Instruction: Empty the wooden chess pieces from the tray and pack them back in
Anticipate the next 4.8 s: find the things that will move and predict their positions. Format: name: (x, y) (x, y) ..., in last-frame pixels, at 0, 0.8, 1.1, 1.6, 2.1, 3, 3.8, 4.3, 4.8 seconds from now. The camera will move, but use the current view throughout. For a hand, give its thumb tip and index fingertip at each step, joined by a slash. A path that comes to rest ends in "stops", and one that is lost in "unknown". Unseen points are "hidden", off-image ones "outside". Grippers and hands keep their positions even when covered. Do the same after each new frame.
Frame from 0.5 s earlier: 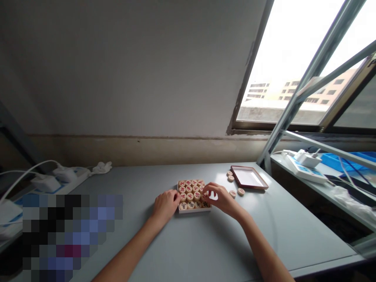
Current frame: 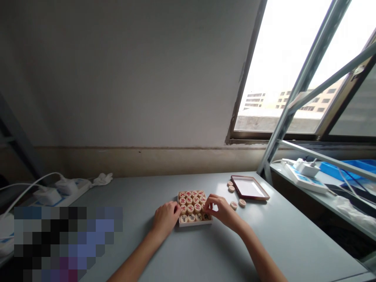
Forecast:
round wooden chess piece: (234, 205) (224, 206) (195, 207) (186, 214) (184, 215) stops
round wooden chess piece: (242, 203) (242, 203) (242, 203) (242, 203) (242, 203) (242, 203) (240, 202) (198, 211) (191, 216)
left hand: (178, 205)/(178, 212) (179, 204)/(177, 216) (179, 204)/(177, 215) (179, 204)/(177, 217) (179, 205)/(177, 219) (178, 213)/(177, 227) stops
right hand: (204, 208)/(206, 211) (222, 203)/(222, 202) (195, 213)/(193, 207) (188, 219)/(183, 211) (189, 219)/(187, 213) (188, 220)/(184, 216) (239, 199)/(241, 203) (198, 213)/(199, 211) (193, 218)/(195, 213)

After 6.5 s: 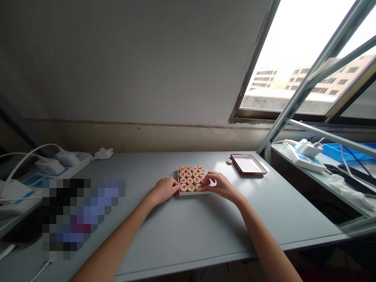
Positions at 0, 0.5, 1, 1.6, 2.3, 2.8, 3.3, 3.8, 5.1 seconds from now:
printed chess box lid: (248, 164) (248, 164) (248, 164) (248, 164) (233, 157) (198, 180) (191, 180) (189, 167) (193, 165)
round wooden chess piece: (229, 161) (224, 168) (219, 176) (205, 187) (209, 182) stops
left hand: (179, 184)/(176, 196) (180, 184)/(176, 195) (179, 184)/(176, 195) (179, 184)/(176, 195) (177, 172)/(176, 184) (185, 174)/(182, 187) (182, 171)/(176, 166) (185, 162)/(178, 155) (184, 159)/(179, 149)
right hand: (201, 187)/(204, 186) (219, 166)/(218, 159) (219, 175)/(214, 174) (208, 182)/(208, 182) (253, 176)/(246, 167) (217, 183)/(215, 176) (202, 180)/(204, 169) (194, 161)/(196, 156) (203, 158)/(205, 149)

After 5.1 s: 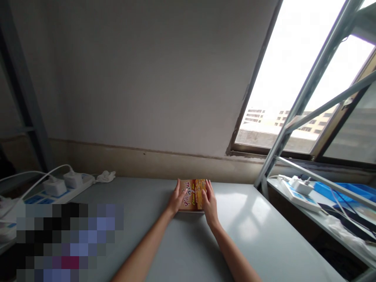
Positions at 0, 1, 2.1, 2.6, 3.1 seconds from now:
printed chess box lid: (193, 195) (143, 187) stops
left hand: (184, 188)/(180, 177) (159, 189)/(165, 181) (175, 191)/(180, 191) (180, 195)/(183, 196) (180, 196)/(183, 197)
right hand: (203, 189)/(204, 179) (206, 192)/(203, 184) (210, 199)/(202, 192) (198, 197)/(195, 195) (199, 201)/(198, 199)

